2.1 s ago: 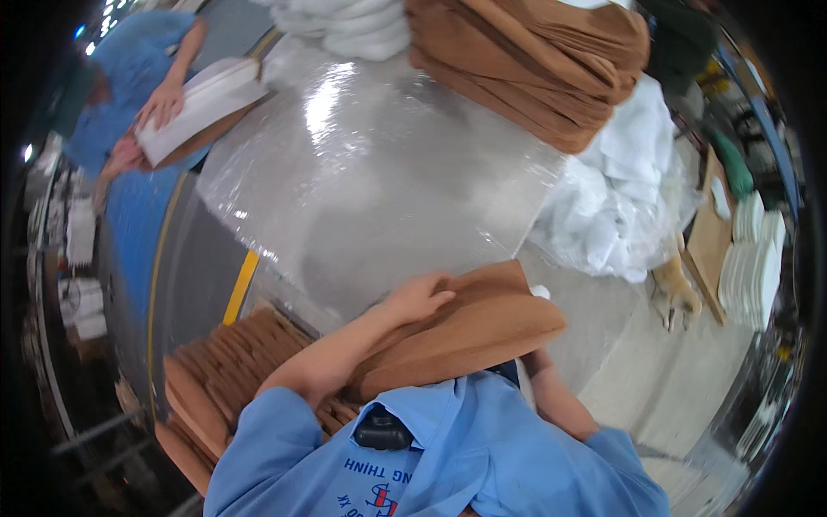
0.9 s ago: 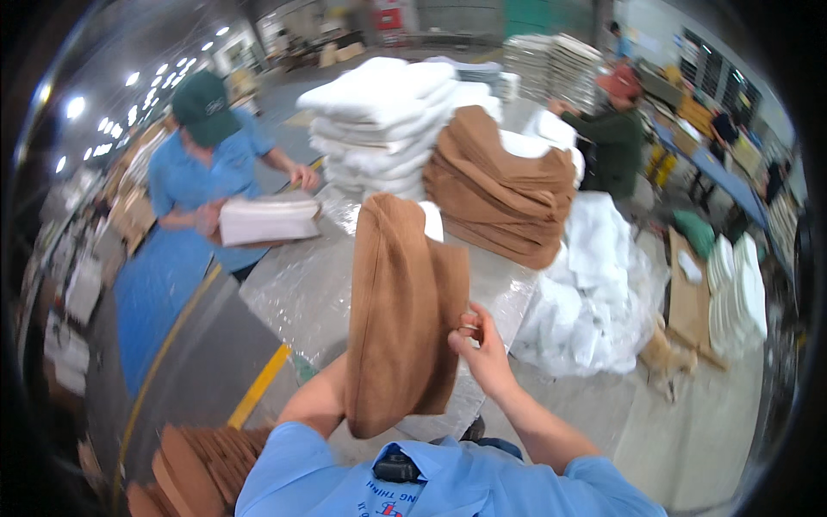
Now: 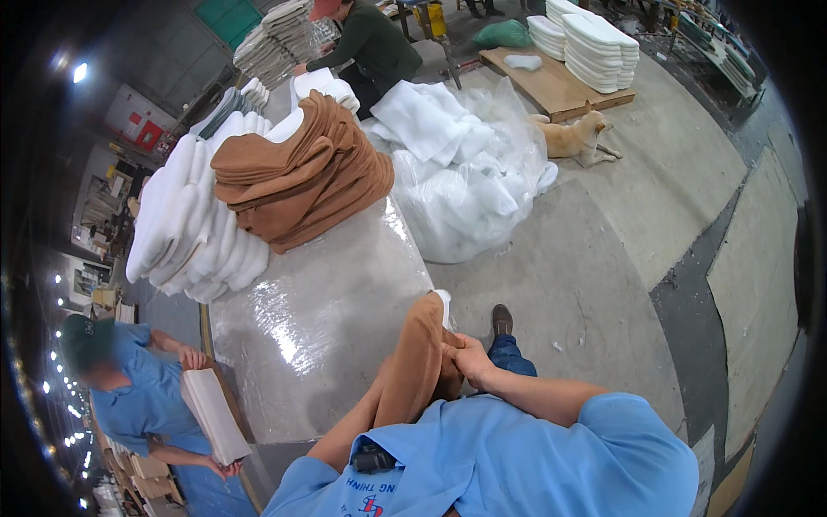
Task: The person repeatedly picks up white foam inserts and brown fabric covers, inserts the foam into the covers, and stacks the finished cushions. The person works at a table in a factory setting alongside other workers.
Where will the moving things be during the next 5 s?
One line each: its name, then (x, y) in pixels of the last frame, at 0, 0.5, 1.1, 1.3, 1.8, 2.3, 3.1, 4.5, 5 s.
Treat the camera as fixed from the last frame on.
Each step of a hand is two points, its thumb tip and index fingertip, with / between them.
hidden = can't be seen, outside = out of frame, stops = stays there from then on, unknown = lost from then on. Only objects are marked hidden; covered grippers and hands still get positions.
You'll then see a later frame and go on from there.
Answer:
brown fabric-covered foam cushion: (411, 371) (423, 368) (450, 365) (462, 357) (481, 353) (481, 355) (481, 367) (490, 378) (498, 380)
left hand: (412, 348)/(417, 351) (417, 322)/(424, 330) (428, 311)/(428, 319) (449, 296)/(448, 306) (478, 285)/(472, 295) (484, 290)/(486, 300) (481, 299)/(481, 311) (497, 304)/(490, 320) (495, 312)/(491, 330)
right hand: (440, 341)/(435, 341) (457, 318)/(442, 325) (461, 325)/(457, 324) (478, 323)/(470, 323) (490, 328)/(477, 328) (496, 327)/(483, 327) (498, 329)/(492, 331) (505, 304)/(507, 310) (498, 326)/(498, 333)

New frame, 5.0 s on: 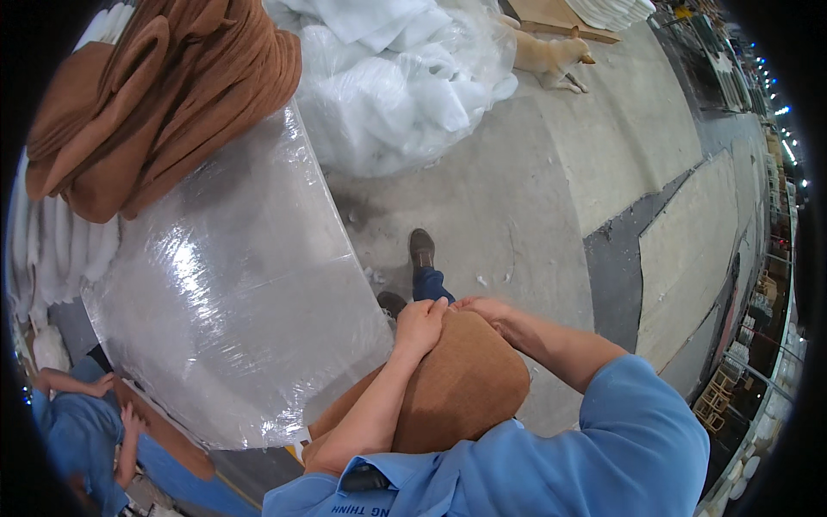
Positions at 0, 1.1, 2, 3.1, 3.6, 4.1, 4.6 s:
brown fabric-covered foam cushion: (450, 385) (410, 384) (409, 373) (398, 369) (427, 375) (396, 384) (395, 382)
left hand: (446, 296)/(436, 313) (429, 296)/(420, 310) (431, 288)/(419, 301) (427, 284)/(414, 293) (442, 284)/(428, 291) (365, 352)/(351, 357) (312, 369)/(306, 365)
right hand: (445, 308)/(444, 316) (435, 301)/(423, 310) (471, 299)/(454, 306) (446, 317)/(419, 315) (457, 320)/(424, 319) (459, 306)/(426, 310) (478, 287)/(438, 298)

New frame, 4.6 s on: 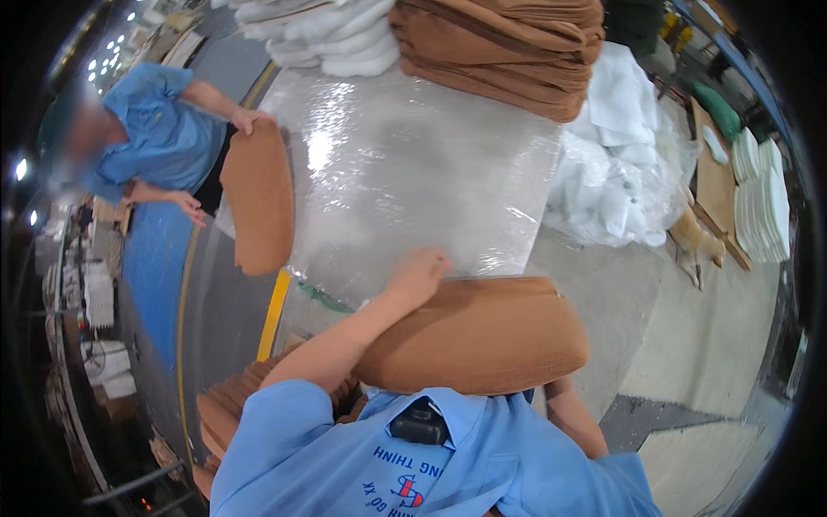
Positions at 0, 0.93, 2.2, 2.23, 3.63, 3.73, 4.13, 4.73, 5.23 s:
brown fabric-covered foam cushion: (465, 336) (468, 356) (477, 349) (477, 347) (442, 222) (431, 186) (439, 245) (482, 293) (478, 281)
left hand: (445, 264)/(437, 262) (377, 326)/(381, 347) (386, 317)/(389, 336) (382, 315)/(387, 332) (305, 260)/(351, 229) (370, 236)/(370, 210) (395, 271)/(381, 227) (456, 311)/(492, 261) (550, 304)/(543, 296)
right hand: (577, 317)/(547, 305) (553, 292)/(550, 312) (542, 284)/(551, 305) (541, 281)/(546, 302) (542, 250)/(536, 246) (523, 253)/(522, 241) (515, 268)/(515, 254) (510, 301)/(516, 293) (514, 304)/(517, 304)

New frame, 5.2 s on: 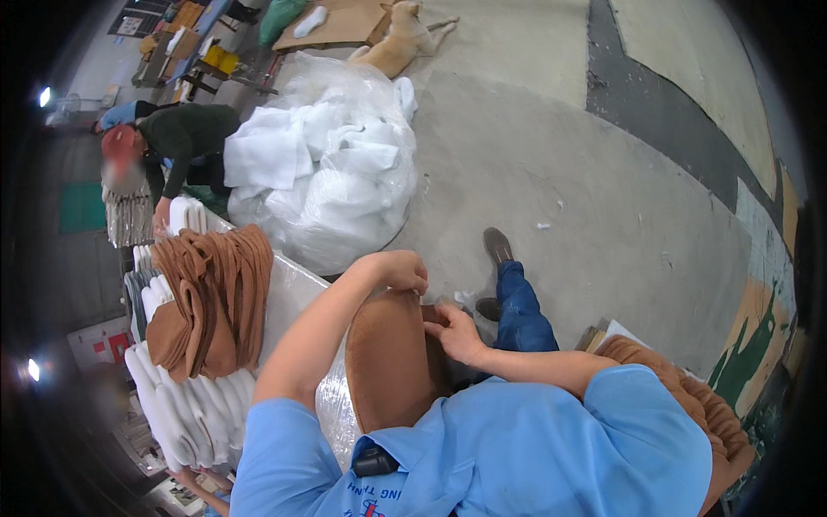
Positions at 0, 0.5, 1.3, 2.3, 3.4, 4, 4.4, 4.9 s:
brown fabric-covered foam cushion: (392, 366) (394, 362) (401, 359) (429, 356) (419, 350) (446, 351) (472, 349) (471, 344)
left hand: (423, 287)/(420, 288) (412, 296)/(412, 294) (421, 285)/(418, 288) (426, 280)/(429, 284) (456, 287)/(452, 299) (451, 279)/(455, 289) (445, 277)/(451, 289) (453, 269)/(458, 282)
right hand: (424, 322)/(430, 314) (431, 318)/(436, 312) (430, 294)/(423, 300) (432, 290)/(425, 290) (460, 279)/(447, 285) (447, 281)/(456, 282) (453, 285)/(456, 283) (454, 298)/(453, 294)

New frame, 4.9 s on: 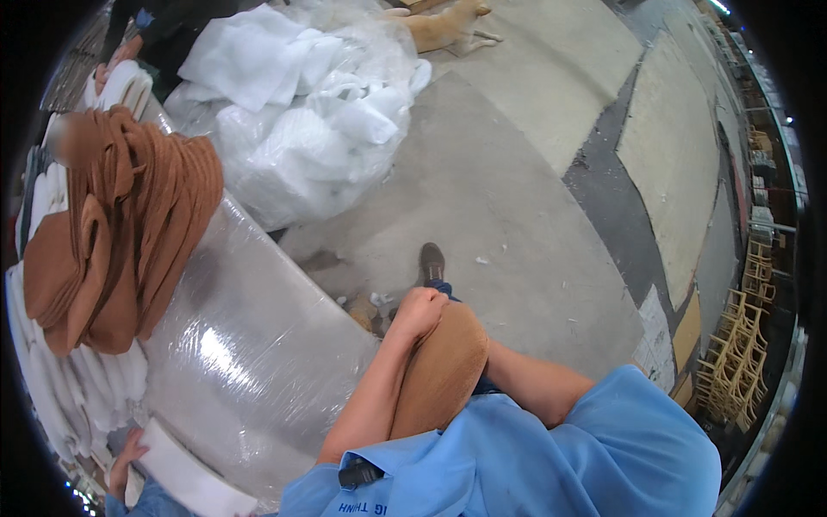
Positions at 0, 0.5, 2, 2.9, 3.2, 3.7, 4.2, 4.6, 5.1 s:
brown fabric-covered foam cushion: (437, 376) (447, 385) (411, 392) (421, 410) (418, 412) (403, 400) (412, 395) (408, 405) (400, 422)
left hand: (443, 297)/(437, 309) (437, 308)/(430, 320) (419, 309)/(422, 318) (361, 462)/(347, 455) (362, 446)/(343, 444) (363, 398)/(355, 395) (348, 387)/(349, 389) (350, 407)/(347, 406) (347, 478)/(353, 466)
right hand: (423, 322)/(418, 316) (426, 318)/(423, 321) (450, 296)/(419, 322) (427, 355)/(438, 333) (424, 342)/(433, 323) (395, 327)/(400, 317) (379, 309)/(387, 304) (377, 315)/(387, 310) (443, 338)/(444, 311)

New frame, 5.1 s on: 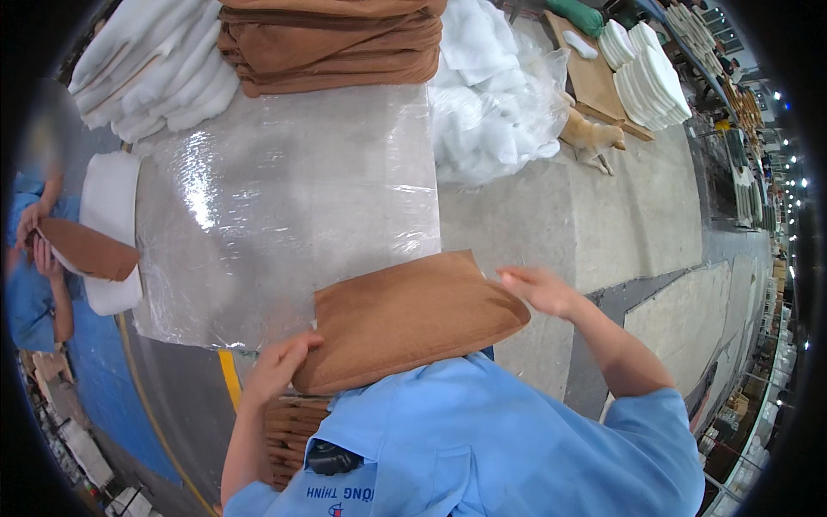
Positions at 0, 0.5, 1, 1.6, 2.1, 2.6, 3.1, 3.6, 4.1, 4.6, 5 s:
brown fabric-covered foam cushion: (408, 321) (401, 322) (404, 313) (420, 241) (384, 215) (393, 298) (414, 307) (434, 319) (432, 315) (441, 307) (449, 283)
left hand: (307, 341)/(317, 338) (280, 321)/(318, 332) (263, 311)/(298, 313) (318, 227)/(344, 226) (410, 182)/(423, 201) (415, 274)/(399, 275) (453, 254)/(438, 252) (470, 246)/(455, 255) (466, 240)/(454, 249) (470, 238)/(458, 246) (467, 194)/(455, 207)
right hand: (498, 274)/(496, 268) (466, 276)/(476, 267) (475, 280)/(474, 248) (467, 274)/(479, 239) (476, 233)/(490, 198) (452, 293)/(447, 280) (464, 281)/(453, 273) (456, 290)/(443, 289) (458, 278)/(446, 280) (465, 266)/(454, 270) (469, 228)/(457, 237)

